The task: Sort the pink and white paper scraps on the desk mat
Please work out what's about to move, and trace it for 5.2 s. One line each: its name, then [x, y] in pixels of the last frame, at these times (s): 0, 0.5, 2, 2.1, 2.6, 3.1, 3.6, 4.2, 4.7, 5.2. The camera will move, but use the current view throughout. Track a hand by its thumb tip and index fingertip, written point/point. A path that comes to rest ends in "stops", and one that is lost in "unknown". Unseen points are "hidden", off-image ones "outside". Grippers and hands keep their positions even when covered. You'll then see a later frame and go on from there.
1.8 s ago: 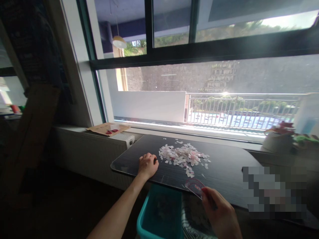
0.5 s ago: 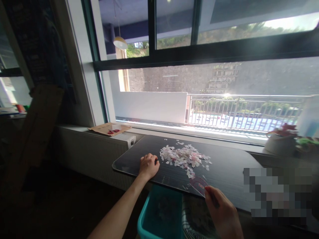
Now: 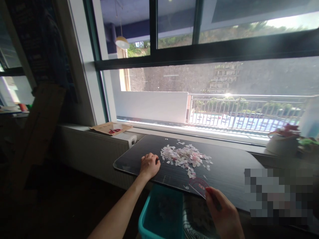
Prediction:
pink transparent protractor: [199, 187] [196, 187] [215, 188] [217, 189] [217, 192] [213, 181] [204, 175] [199, 167] [206, 175] [205, 180]
white triangular paper scrap: [205, 177] [205, 177] [207, 194] [209, 195] [207, 197] hidden hidden hidden hidden hidden
white square paper scrap: hidden hidden [198, 183] [198, 183] [212, 198] hidden hidden hidden hidden hidden
small bunch of white paper scraps: hidden hidden hidden hidden hidden hidden [193, 178] [194, 178] [195, 178] [195, 185]
right hand: [206, 195]/[204, 193] [204, 194]/[202, 192] [225, 190]/[221, 190] [225, 190]/[221, 191] [226, 194]/[223, 195] [223, 187]/[220, 185] [210, 174]/[207, 173] [207, 170]/[203, 167] [214, 174]/[210, 174] [214, 177]/[209, 178]

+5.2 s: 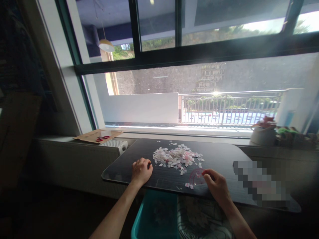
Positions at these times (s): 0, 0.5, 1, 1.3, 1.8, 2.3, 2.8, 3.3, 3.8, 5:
pink transparent protractor: [198, 178] [200, 182] [203, 186] [202, 180] [199, 178] [191, 174] [187, 175] [180, 185] [188, 175] [185, 174]
small bunch of white paper scraps: [189, 185] [193, 193] [194, 194] hidden hidden hidden hidden hidden hidden hidden
pale pink square paper scrap: hidden hidden hidden hidden hidden [181, 173] [177, 177] [171, 180] stops
right hand: [205, 174]/[202, 175] [208, 177]/[204, 179] [210, 180]/[207, 183] [211, 177]/[208, 178] [204, 184]/[202, 183] [195, 178]/[193, 178] [194, 179]/[192, 181] [187, 189]/[184, 190] [193, 178]/[191, 178] [190, 174]/[188, 174]

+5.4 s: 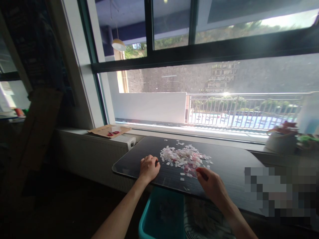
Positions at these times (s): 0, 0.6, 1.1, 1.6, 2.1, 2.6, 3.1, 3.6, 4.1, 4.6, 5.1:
pink transparent protractor: [191, 171] [196, 173] [200, 174] [195, 174] [197, 176] [190, 173] [196, 174] [201, 175] [198, 175] [193, 177] [195, 177]
right hand: [198, 173]/[195, 173] [203, 174]/[201, 176] [206, 174]/[204, 175] [203, 174]/[200, 175] [203, 175]/[200, 177] [198, 173]/[196, 175] [202, 173]/[200, 175] [208, 174]/[205, 174] [207, 175]/[203, 176] [200, 175]/[198, 177] [202, 175]/[199, 177]

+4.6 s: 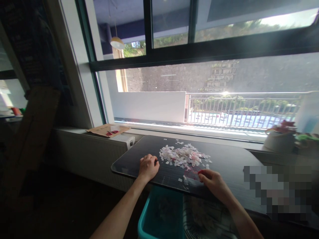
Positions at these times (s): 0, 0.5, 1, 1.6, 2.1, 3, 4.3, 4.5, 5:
pink transparent protractor: [192, 175] [194, 175] [195, 174] [197, 176] [199, 173] [201, 171] [195, 178] [196, 178] [193, 178]
left hand: [157, 162]/[157, 161] [157, 161]/[157, 161] [157, 161]/[157, 161] [157, 161]/[157, 161] [160, 161]/[161, 161] [185, 175]/[184, 177] [167, 166]/[169, 165] stops
right hand: [199, 174]/[197, 176] [200, 174]/[198, 175] [202, 173]/[200, 175] [204, 175]/[202, 177] [206, 172]/[203, 172] [210, 171]/[207, 171] [203, 177]/[200, 179] [204, 176]/[200, 178] [201, 178]/[198, 179]

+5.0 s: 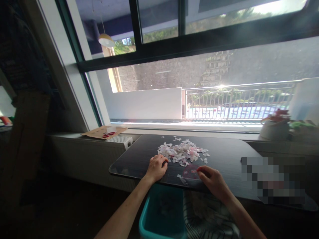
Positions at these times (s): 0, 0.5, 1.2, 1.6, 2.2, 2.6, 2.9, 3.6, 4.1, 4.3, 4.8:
pink transparent protractor: [192, 173] [193, 173] [199, 167] [198, 166] [199, 166] [195, 170] [192, 168] [186, 178] [186, 177] [183, 179] [182, 179]
pale pink square paper scrap: [179, 176] [179, 176] [179, 176] [179, 176] [179, 176] [179, 176] [179, 176] [175, 182] [175, 180] [173, 183] [172, 183]
left hand: [166, 163]/[168, 163] [166, 163]/[168, 163] [181, 175]/[183, 175] [184, 172]/[182, 176] [174, 164]/[174, 166] [178, 166]/[178, 169] [158, 156]/[159, 156] [152, 159]/[152, 158] stops
right hand: [200, 173]/[197, 174] [201, 172]/[197, 173] [206, 166]/[203, 166] [205, 166]/[202, 166] [206, 166]/[203, 166] [203, 169]/[199, 170] [198, 168]/[195, 169] [192, 176]/[189, 177] [192, 175]/[190, 175] [191, 177]/[189, 177] [189, 179]/[187, 180]

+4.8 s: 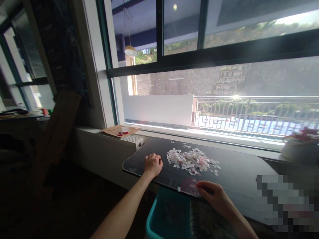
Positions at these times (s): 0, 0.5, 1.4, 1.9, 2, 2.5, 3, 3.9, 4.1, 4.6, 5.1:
pink transparent protractor: [190, 187] [206, 178] [189, 188] [196, 183] [193, 185] [192, 186] [203, 175] [198, 173] [196, 173] [211, 182] [212, 184]
white paper strip: hidden hidden hidden hidden hidden hidden hidden [198, 183] [198, 183] [198, 183] [201, 192]
right hand: [198, 188]/[195, 189] [215, 178]/[212, 179] [197, 186]/[194, 189] [203, 183]/[200, 186] [202, 185]/[200, 188] [200, 186]/[197, 189] [210, 176]/[208, 175] [205, 174]/[202, 173] [204, 174]/[201, 173] [219, 184]/[215, 184] [222, 185]/[218, 186]

